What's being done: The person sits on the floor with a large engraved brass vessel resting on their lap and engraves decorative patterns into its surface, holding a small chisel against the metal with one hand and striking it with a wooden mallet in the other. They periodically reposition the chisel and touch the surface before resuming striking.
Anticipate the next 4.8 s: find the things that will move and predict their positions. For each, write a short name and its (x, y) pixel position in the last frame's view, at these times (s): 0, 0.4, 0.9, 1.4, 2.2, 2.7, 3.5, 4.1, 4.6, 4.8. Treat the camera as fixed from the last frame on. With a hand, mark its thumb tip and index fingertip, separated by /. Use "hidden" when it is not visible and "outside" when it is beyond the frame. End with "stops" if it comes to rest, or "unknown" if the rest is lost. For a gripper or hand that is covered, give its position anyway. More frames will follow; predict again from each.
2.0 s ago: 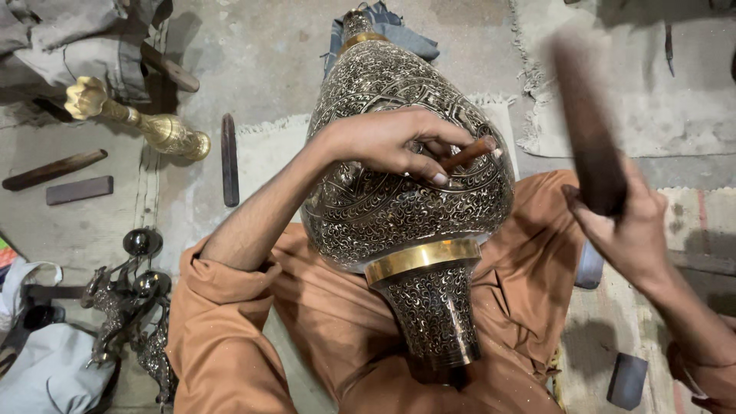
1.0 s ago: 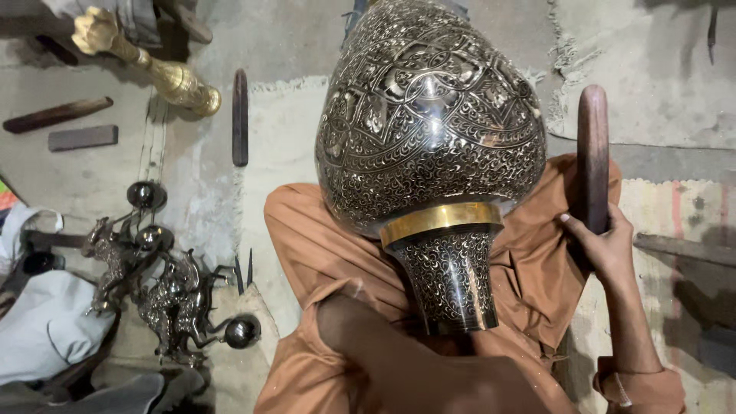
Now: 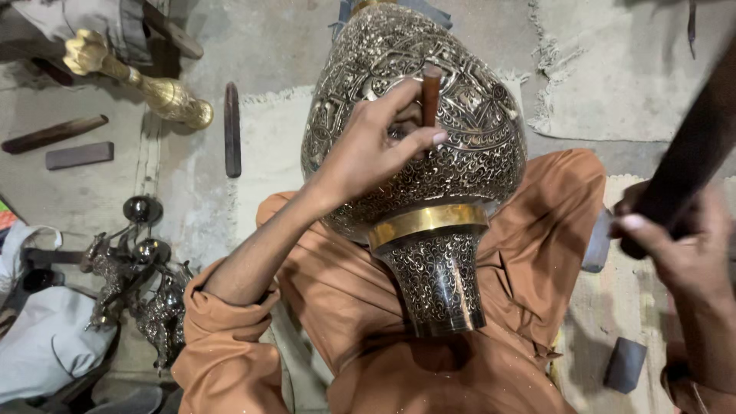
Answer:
small chisel with reddish-brown handle: (429, 103) (437, 115) (442, 112) (447, 115) (448, 115) (451, 118) (440, 135) (439, 131) (431, 134) (435, 145)
long dark wooden mallet stick: (688, 155) (654, 112) (709, 91) (545, 80) (637, 67) (545, 103) (580, 104) (550, 90) (558, 98) (567, 101)
left hand: (442, 132)/(438, 98) (439, 143)/(451, 93) (442, 141)/(456, 93) (442, 141)/(457, 92) (437, 143)/(453, 101) (440, 145)/(457, 102) (433, 158)/(461, 117) (433, 158)/(458, 114) (434, 155)/(452, 122) (430, 163)/(450, 128)
right hand: (629, 220)/(644, 199) (612, 205)/(639, 168) (634, 137)/(676, 98) (610, 125)/(649, 92) (620, 116)/(639, 99) (612, 155)/(627, 87) (647, 152)/(683, 97) (587, 140)/(629, 56) (630, 152)/(648, 87) (651, 138)/(666, 86)

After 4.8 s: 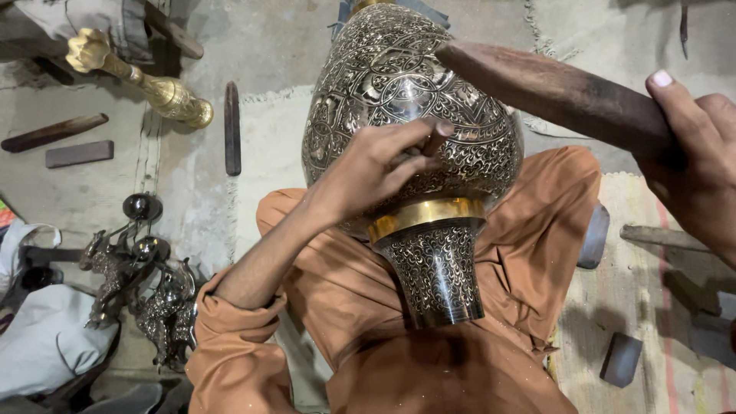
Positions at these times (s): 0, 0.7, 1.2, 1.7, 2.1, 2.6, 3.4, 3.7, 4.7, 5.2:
small chisel with reddish-brown handle: (434, 143) (442, 141) (444, 138) (444, 137) (444, 139) (426, 131) (420, 131) (420, 136) (420, 140) (422, 144)
long dark wooden mallet stick: (563, 100) (548, 123) (683, 126) (567, 99) (540, 123) (560, 85) (584, 46) (495, 88) (496, 99) (513, 124)
left hand: (429, 161)/(448, 126) (433, 161)/(461, 126) (436, 162)/(460, 132) (432, 163)/(456, 129) (437, 153)/(460, 126) (429, 151)/(434, 107) (426, 147)/(427, 115) (426, 153)/(428, 118) (424, 151)/(426, 130) (429, 151)/(433, 133)
right hand: (646, 137)/(659, 85) (609, 162)/(642, 113) (607, 143)/(632, 131) (585, 150)/(613, 112) (606, 163)/(620, 104) (666, 108)/(665, 69) (597, 93)/(599, 21) (584, 98)/(587, 38) (588, 111)/(591, 49) (617, 138)/(606, 85)

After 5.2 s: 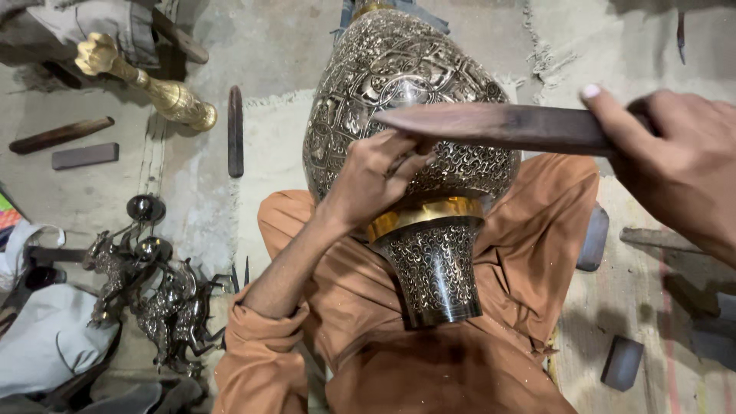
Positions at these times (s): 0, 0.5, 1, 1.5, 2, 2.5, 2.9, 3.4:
long dark wooden mallet stick: (512, 128) (595, 113) (532, 120) (505, 121) (524, 135) (590, 123) (507, 129) (683, 90)
left hand: (429, 154)/(432, 137) (424, 167)/(442, 133) (422, 163)/(438, 131) (417, 162)/(429, 140) (417, 168)/(432, 151) stops
right hand: (614, 142)/(602, 90) (648, 164)/(680, 114) (600, 134)/(628, 85) (596, 144)/(599, 98) (599, 163)/(616, 113) (596, 146)/(616, 105) (608, 140)/(638, 102) (563, 142)/(593, 112)

